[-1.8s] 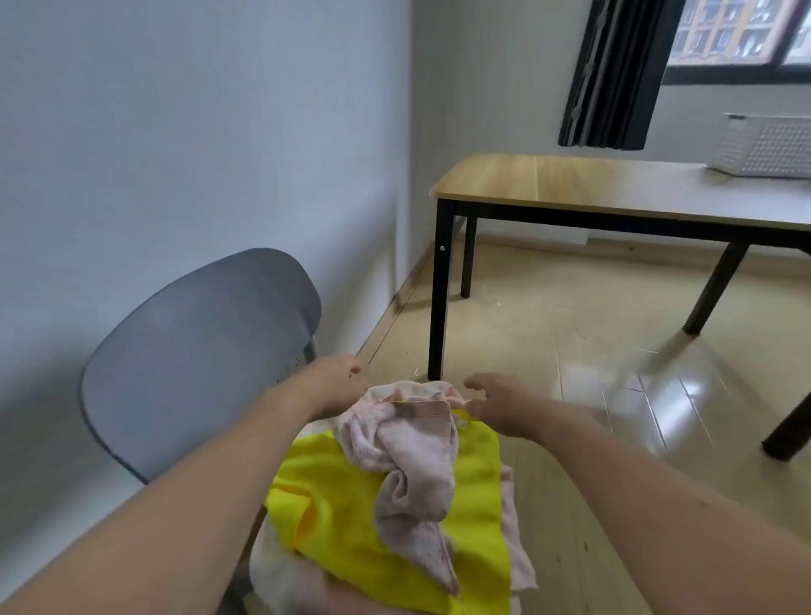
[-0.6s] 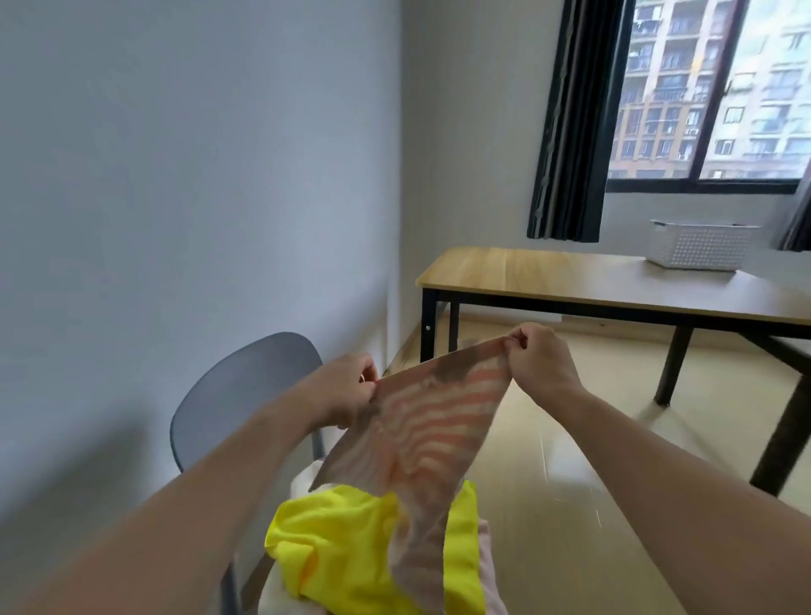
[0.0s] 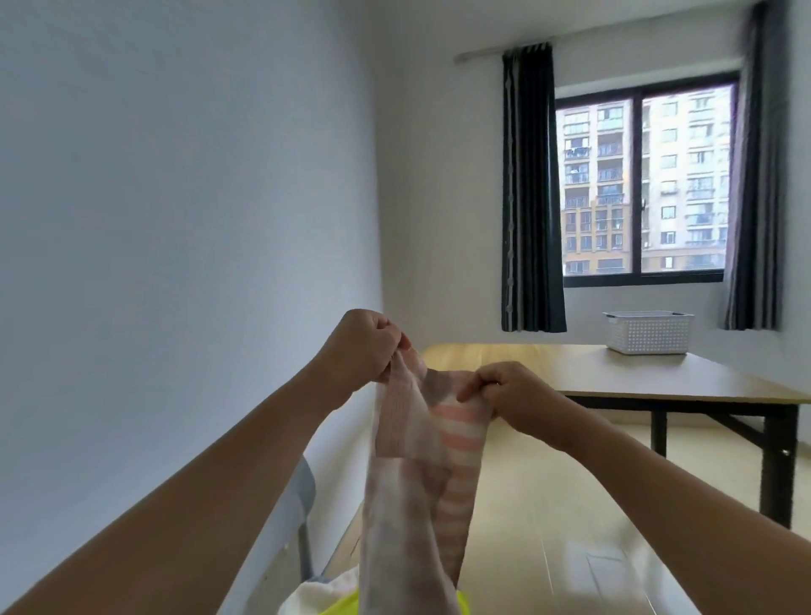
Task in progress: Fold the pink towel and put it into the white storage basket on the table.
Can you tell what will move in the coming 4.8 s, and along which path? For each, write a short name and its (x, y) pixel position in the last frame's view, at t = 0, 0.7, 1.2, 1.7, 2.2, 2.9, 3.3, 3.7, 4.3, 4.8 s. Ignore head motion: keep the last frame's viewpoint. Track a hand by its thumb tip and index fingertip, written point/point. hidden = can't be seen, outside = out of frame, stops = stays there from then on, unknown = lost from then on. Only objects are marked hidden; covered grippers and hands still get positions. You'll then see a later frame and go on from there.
pink and white striped towel: (421, 482) (417, 485) (435, 496) (490, 527) (495, 567) (461, 550) (424, 512) (403, 427) outside outside
left hand: (383, 335)/(407, 349) (413, 334)/(397, 355) (400, 370)/(370, 399) (457, 393)/(416, 427) (428, 378)/(407, 406) (370, 371)/(381, 353) (345, 383)/(366, 380) (342, 348)/(358, 344) outside outside
right hand: (482, 390)/(460, 405) (416, 437)/(437, 372) (454, 356)/(454, 381) (519, 380)/(526, 386) (544, 388)/(533, 392) (523, 378)/(524, 377) (462, 381)/(470, 386) (445, 346)/(446, 349) outside (435, 614)/outside

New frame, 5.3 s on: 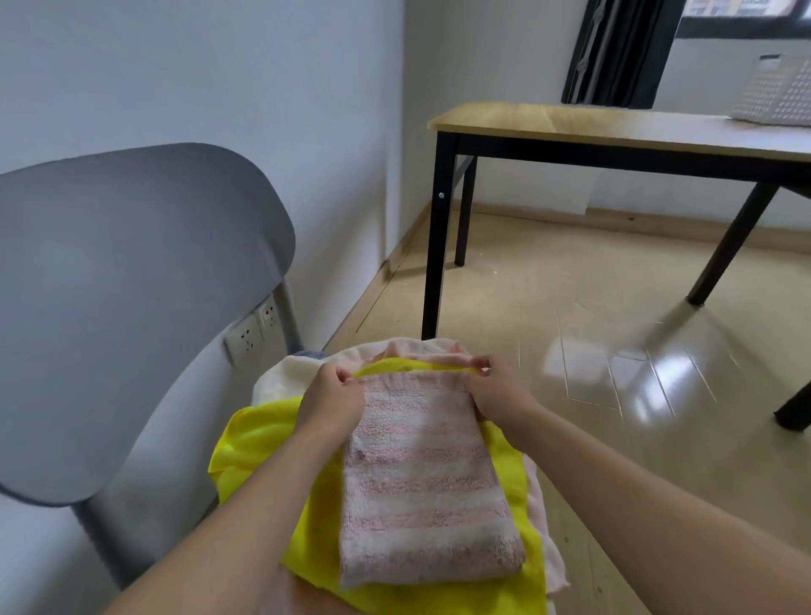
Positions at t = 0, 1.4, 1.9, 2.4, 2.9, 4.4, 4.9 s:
pink and white striped towel: (424, 482) (446, 546) (442, 525) (442, 523) (446, 531) (408, 445) (483, 414)
left hand: (357, 377)/(356, 382) outside (373, 459)/(365, 463) (392, 429)/(388, 418) (424, 511)/(387, 456) (348, 401)/(332, 416) (397, 350)/(410, 370)
right hand: (455, 372)/(458, 371) (546, 570)/(526, 571) (523, 582)/(515, 555) (506, 556)/(525, 567) (513, 534)/(534, 555) (452, 400)/(458, 414) (559, 354)/(556, 357)

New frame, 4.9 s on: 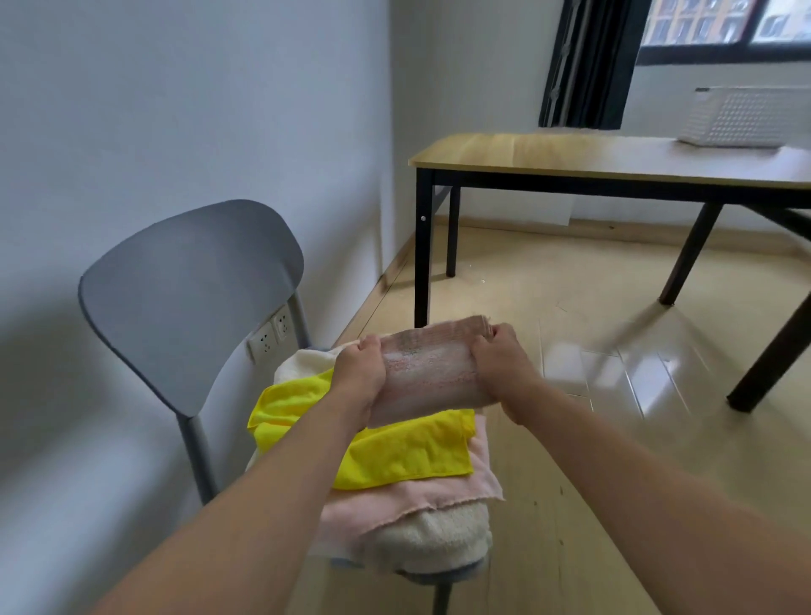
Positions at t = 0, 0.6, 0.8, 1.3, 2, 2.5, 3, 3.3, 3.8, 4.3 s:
pink and white striped towel: (428, 370) (471, 250) (541, 83) outside outside outside outside (798, 40) (761, 118) (758, 131)
left hand: (372, 330)/(382, 345) (423, 210)/(425, 228) (484, 37)/(488, 61) outside outside outside outside (795, 30)/(792, 37) (752, 121)/(757, 115) (738, 126)/(725, 135)
right hand: (473, 329)/(477, 333) (515, 216)/(509, 232) (600, 33)/(586, 67) outside outside outside outside (792, 27)/(780, 30) (739, 107)/(726, 112) (740, 116)/(727, 124)

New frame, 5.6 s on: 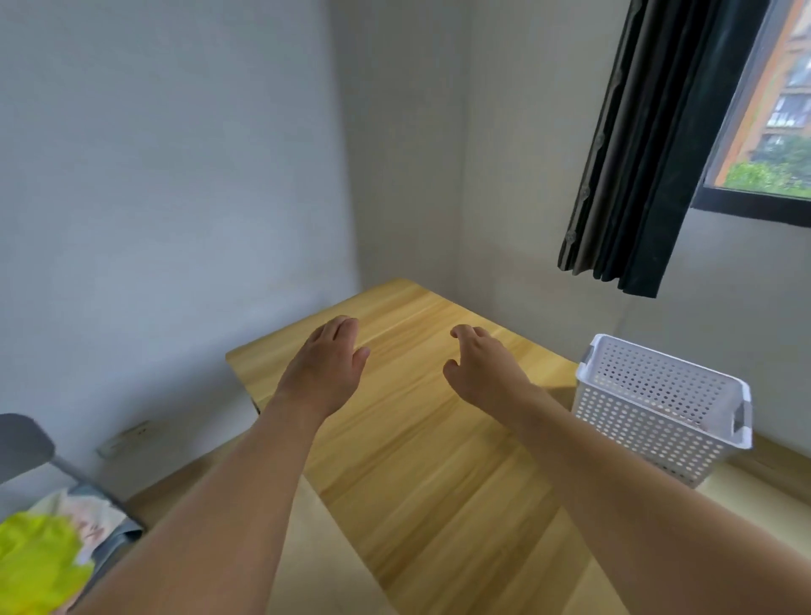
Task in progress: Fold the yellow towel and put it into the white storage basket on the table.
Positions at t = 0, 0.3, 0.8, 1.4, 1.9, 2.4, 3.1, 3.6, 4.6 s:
yellow towel: (35, 564) (35, 564) (35, 564) (35, 564) (35, 564) (7, 577) outside outside outside
left hand: (365, 345)/(354, 319) (146, 357)/(148, 331) outside outside outside (13, 547)/(44, 519) outside outside outside
right hand: (454, 357)/(454, 327) (238, 364)/(257, 332) (31, 367)/(63, 338) outside outside (43, 543)/(72, 519) outside outside outside

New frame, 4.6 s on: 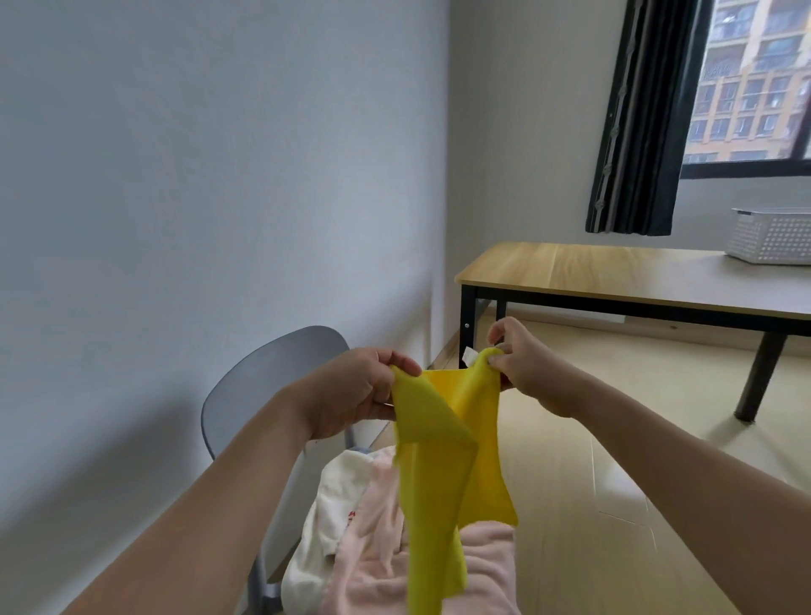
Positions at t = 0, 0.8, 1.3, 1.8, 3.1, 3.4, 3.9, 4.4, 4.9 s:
yellow towel: (450, 463) (441, 466) (453, 476) (486, 459) (439, 462) (438, 445) (424, 471) (427, 551) (416, 553)
left hand: (392, 397)/(419, 381) (441, 352)/(425, 381) (451, 353)/(444, 387) (414, 416)/(401, 433) (400, 373)/(400, 380) (395, 362)/(393, 357) (387, 486)/(387, 479) (382, 549)/(387, 543) (368, 506)/(366, 501)
right hand: (487, 355)/(479, 344) (447, 418)/(457, 367) (458, 377)/(469, 368) (504, 359)/(515, 383) (510, 374)/(509, 384) (492, 361)/(490, 363) (492, 460)/(493, 458) (488, 519)/(486, 520) (452, 472)/(456, 477)

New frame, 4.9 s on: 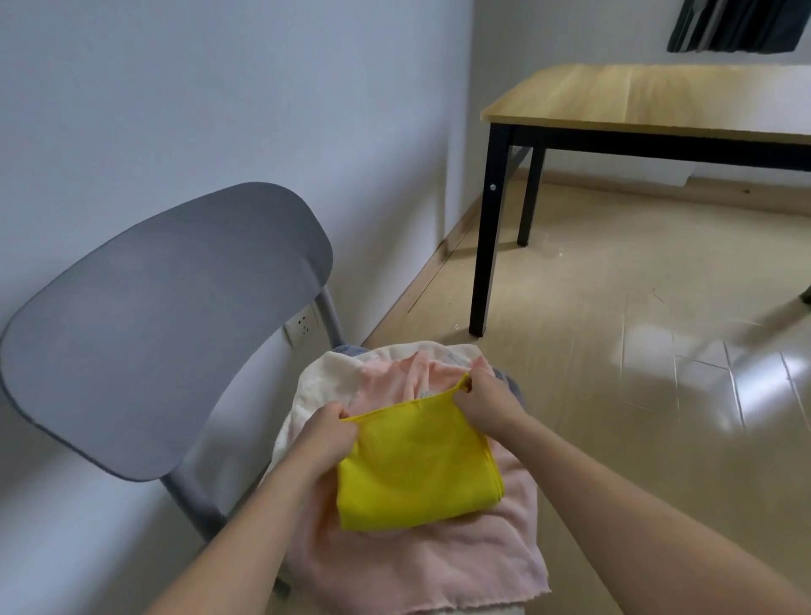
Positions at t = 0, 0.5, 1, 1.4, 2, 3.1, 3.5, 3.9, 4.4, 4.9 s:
yellow towel: (416, 463) (418, 468) (419, 470) (413, 445) (403, 412) (422, 478) (430, 476) (447, 451) (454, 442) (458, 454)
left hand: (350, 430)/(347, 426) (365, 431)/(370, 425) (375, 427)/(376, 432) (356, 398)/(355, 417) (349, 375)/(344, 381) (345, 459)/(353, 466) (363, 517)/(391, 474) (408, 412)/(385, 443) (428, 387)/(417, 381) (428, 384)/(438, 393)
right hand: (463, 390)/(468, 399) (453, 414)/(460, 405) (460, 413)/(471, 417) (462, 386)/(464, 391) (479, 359)/(478, 358) (429, 545)/(452, 539) (483, 557)/(458, 506) (487, 460)/(479, 471) (485, 436)/(489, 444) (515, 426)/(505, 404)

